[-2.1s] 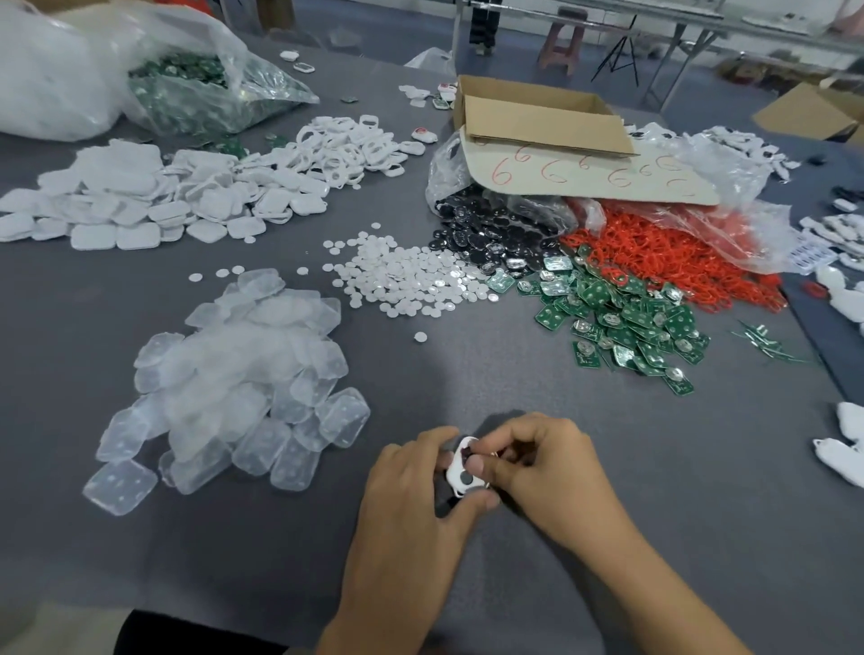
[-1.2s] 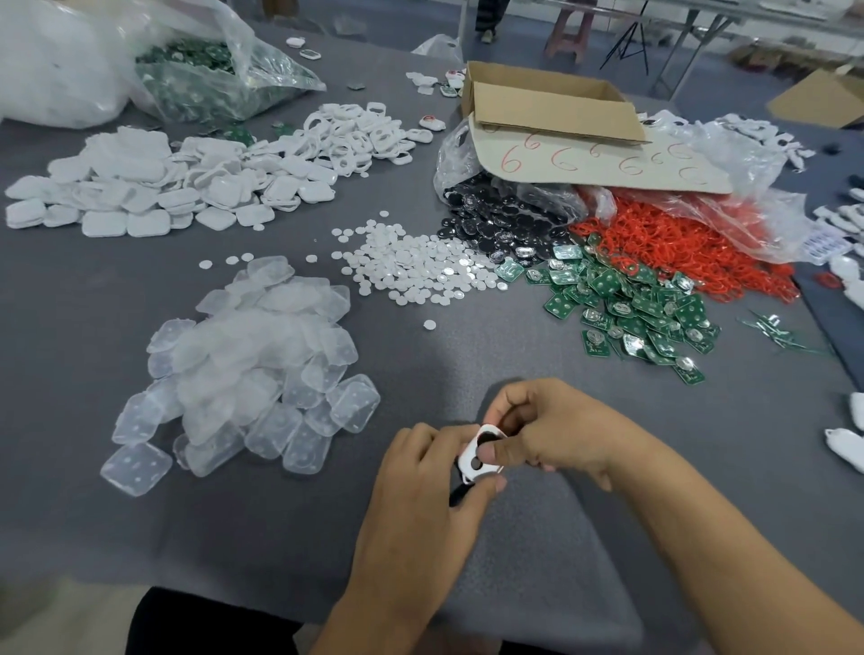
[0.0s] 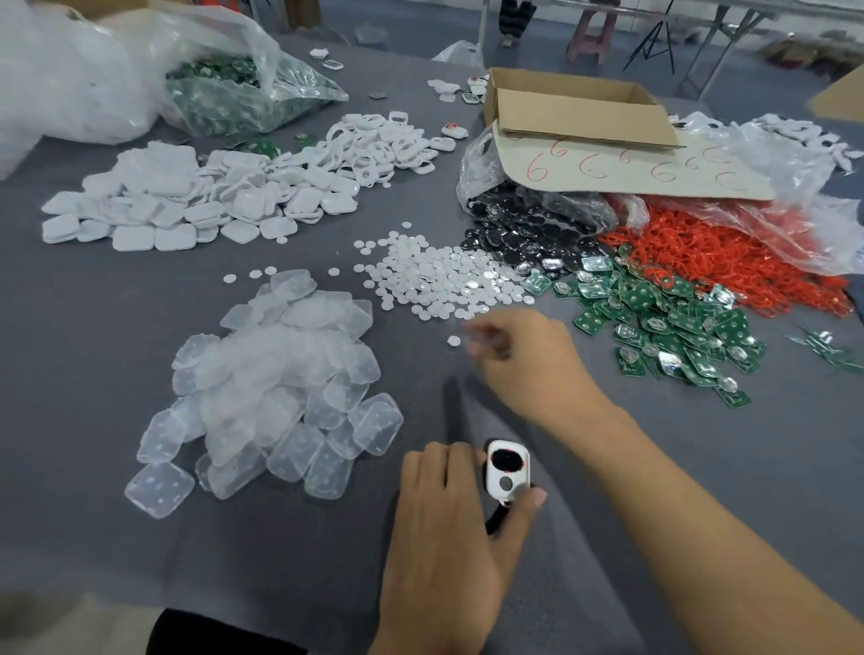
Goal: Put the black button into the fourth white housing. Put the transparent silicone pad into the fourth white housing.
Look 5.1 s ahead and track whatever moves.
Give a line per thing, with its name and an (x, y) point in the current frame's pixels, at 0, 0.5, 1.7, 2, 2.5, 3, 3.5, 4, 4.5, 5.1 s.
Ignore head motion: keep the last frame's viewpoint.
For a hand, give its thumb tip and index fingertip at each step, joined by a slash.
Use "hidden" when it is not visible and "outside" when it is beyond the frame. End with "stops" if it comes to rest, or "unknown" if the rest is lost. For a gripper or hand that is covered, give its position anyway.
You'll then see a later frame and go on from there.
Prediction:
small white round button: (454, 340) (546, 414) (509, 483) (511, 483) (513, 482) (515, 481) hidden hidden hidden hidden
transparent silicone pad: (377, 423) (377, 423) (377, 423) (377, 423) (377, 423) (377, 423) (389, 415) (447, 433) (522, 454) (508, 469)
left hand: (544, 495)/(493, 480) (536, 513)/(493, 430) (528, 499)/(503, 446) (531, 504)/(500, 445) (535, 502)/(503, 436) (502, 489)/(455, 407) (383, 462)/(348, 437) (438, 441)/(396, 414) (544, 514)/(487, 408) (532, 501)/(481, 402)
right hand: (475, 343)/(460, 328) (553, 412)/(548, 417) (517, 475)/(514, 481) (510, 479)/(531, 473) (510, 481)/(510, 459) (496, 423)/(492, 416) (400, 424)/(385, 384) (450, 439)/(447, 410) (533, 430)/(531, 434) (506, 463)/(515, 443)

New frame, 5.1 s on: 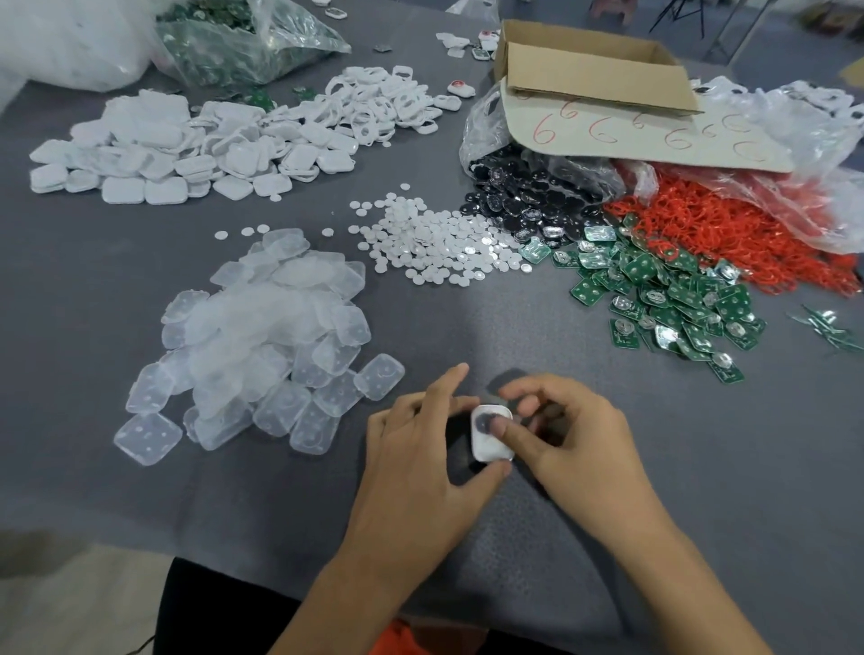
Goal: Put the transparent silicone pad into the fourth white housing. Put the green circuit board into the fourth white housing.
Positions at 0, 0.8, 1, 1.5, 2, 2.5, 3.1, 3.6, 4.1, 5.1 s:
green circuit board: (625, 334) (625, 334) (625, 334) (625, 334) (625, 334) (625, 334) (627, 403) (570, 414) (534, 402) (495, 432)
left hand: (513, 463)/(468, 365) (526, 473)/(492, 403) (525, 473)/(492, 406) (512, 466)/(488, 410) (526, 474)/(473, 371) (556, 432)/(513, 339) (612, 396)/(627, 388) (559, 390)/(572, 367) (513, 447)/(487, 398) (516, 475)/(472, 389)
right hand: (489, 427)/(499, 407) (497, 441)/(499, 425) (513, 434)/(507, 416) (528, 450)/(499, 451) (562, 429)/(573, 352) (615, 357)/(635, 329) (626, 416)/(640, 375) (578, 444)/(593, 388) (556, 403)/(548, 402) (504, 452)/(494, 436)

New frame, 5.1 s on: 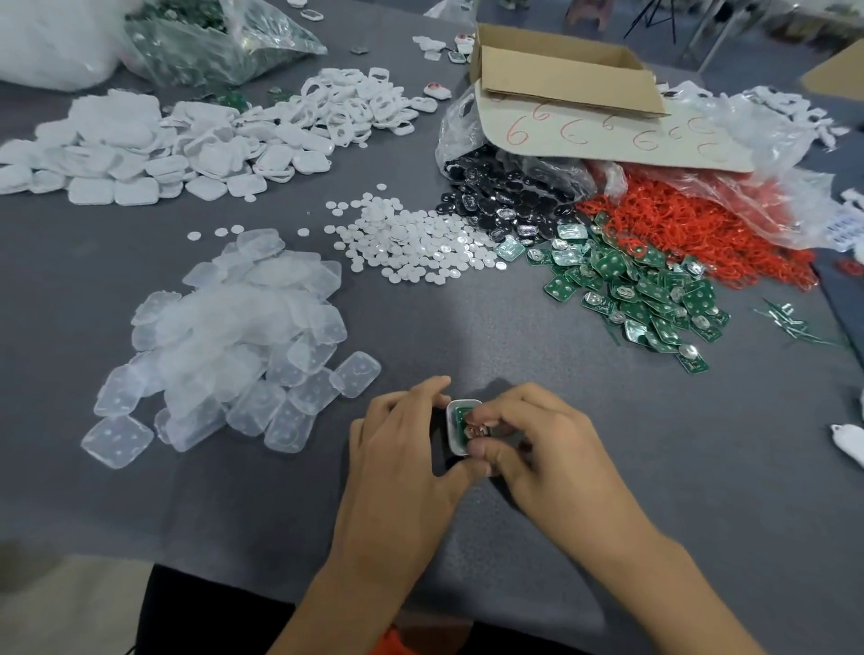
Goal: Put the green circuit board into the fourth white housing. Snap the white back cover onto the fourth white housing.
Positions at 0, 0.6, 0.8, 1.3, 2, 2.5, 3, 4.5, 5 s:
left hand: (490, 467)/(447, 385) (484, 464)/(451, 387) (484, 467)/(453, 388) (491, 466)/(455, 394) (504, 467)/(459, 386) (251, 211)/(262, 192) (246, 188)/(239, 185) (533, 519)/(537, 465) (502, 446)/(468, 374)
right hand: (479, 445)/(468, 429) (474, 443)/(458, 432) (475, 440)/(461, 432) (483, 438)/(470, 443) (483, 419)/(466, 392) (284, 235)/(270, 232) (273, 183)/(258, 184) (536, 529)/(522, 448) (568, 494)/(528, 443)

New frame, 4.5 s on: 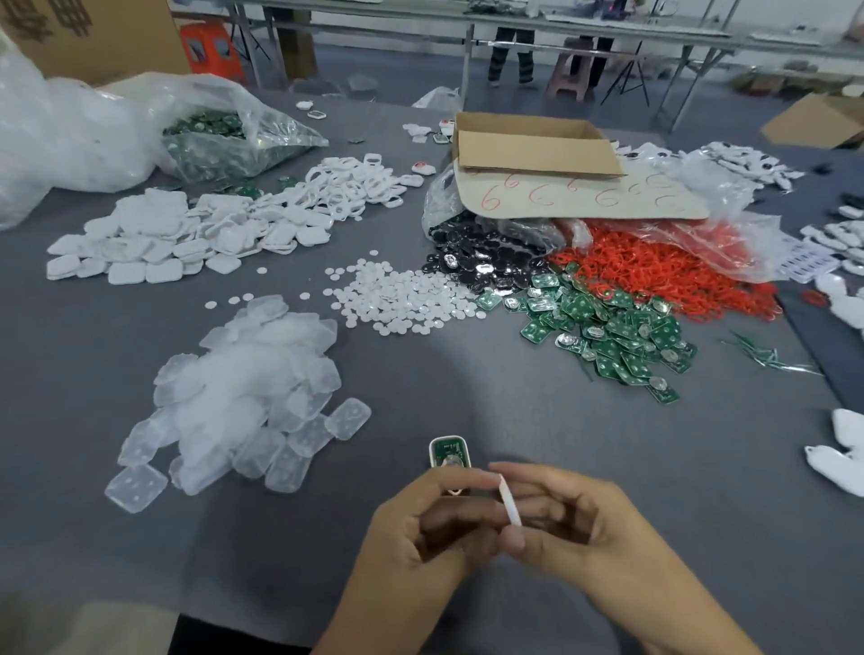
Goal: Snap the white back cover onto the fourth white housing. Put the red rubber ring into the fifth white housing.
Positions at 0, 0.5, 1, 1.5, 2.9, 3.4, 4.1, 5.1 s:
white housing (fourth): (450, 461) (455, 461) (445, 469) (446, 470) (513, 468) (831, 478) hidden hidden
white back cover: (509, 502) (528, 495) (464, 463) (457, 464) (513, 465) (831, 476) hidden hidden
left hand: (500, 540)/(497, 486) (481, 478)/(446, 412) (467, 485)/(421, 408) (462, 483)/(424, 412) (505, 458)/(514, 449) (828, 485)/(849, 484) (401, 229)/(408, 223) (425, 260)/(441, 249)
right hand: (500, 547)/(489, 475) (547, 523)/(504, 475) (467, 482)/(447, 444) (457, 484)/(442, 458) (522, 468)/(524, 445) (851, 487)/(852, 480) (433, 288)/(437, 293) (439, 278)/(445, 245)

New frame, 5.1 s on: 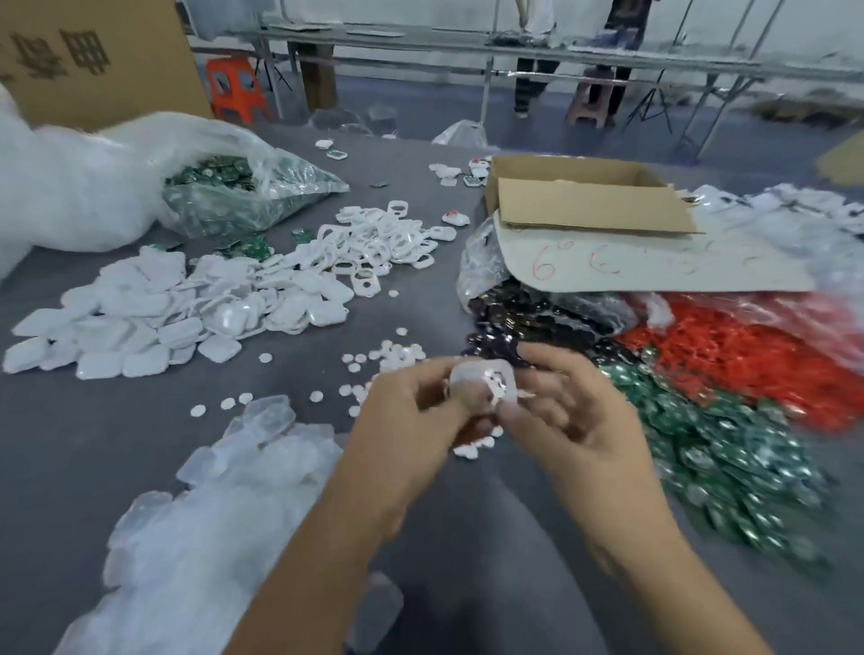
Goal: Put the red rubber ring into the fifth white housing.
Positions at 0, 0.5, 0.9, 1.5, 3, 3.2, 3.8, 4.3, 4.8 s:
white housing (fifth): (482, 385) (600, 645) outside outside outside outside outside outside outside
left hand: (481, 383)/(504, 370) outside outside (681, 369)/(680, 364) outside outside outside outside outside
right hand: (501, 410)/(510, 367) outside outside (713, 385)/(706, 368) outside outside outside outside outside

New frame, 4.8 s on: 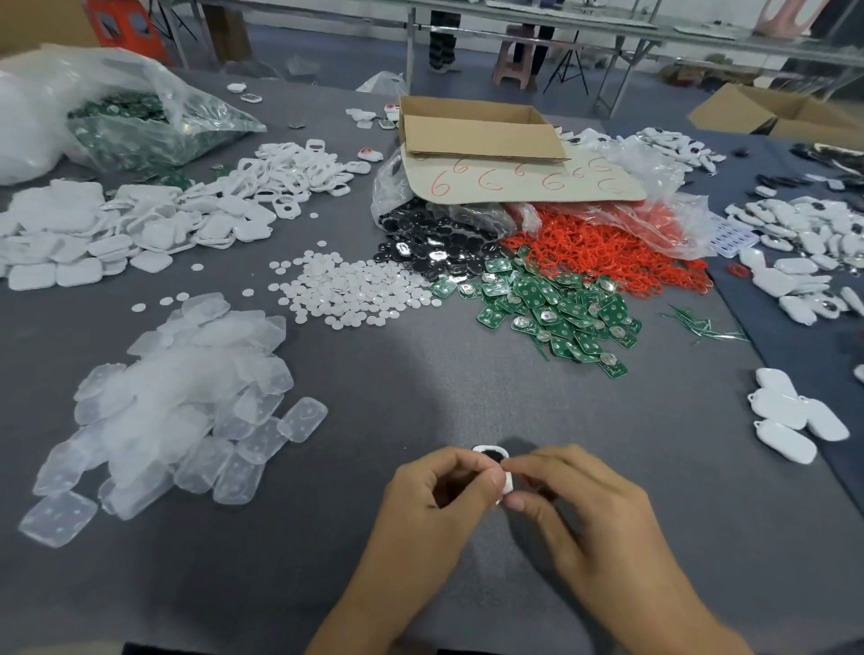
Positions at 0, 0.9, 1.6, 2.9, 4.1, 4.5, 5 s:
red rubber ring: (502, 467) (485, 456) (485, 458) (491, 456) (488, 457) (486, 460) (496, 457)
left hand: (500, 474)/(502, 483) (502, 498)/(469, 419) (506, 498)/(484, 442) (511, 490)/(486, 432) (511, 491)/(488, 436) (507, 498)/(489, 441) (507, 492)/(488, 457)
right hand: (511, 496)/(501, 475) (491, 468)/(482, 463) (487, 479)/(483, 460) (502, 479)/(482, 457) (492, 474)/(492, 467) (489, 480)/(486, 456) (494, 473)/(492, 464)

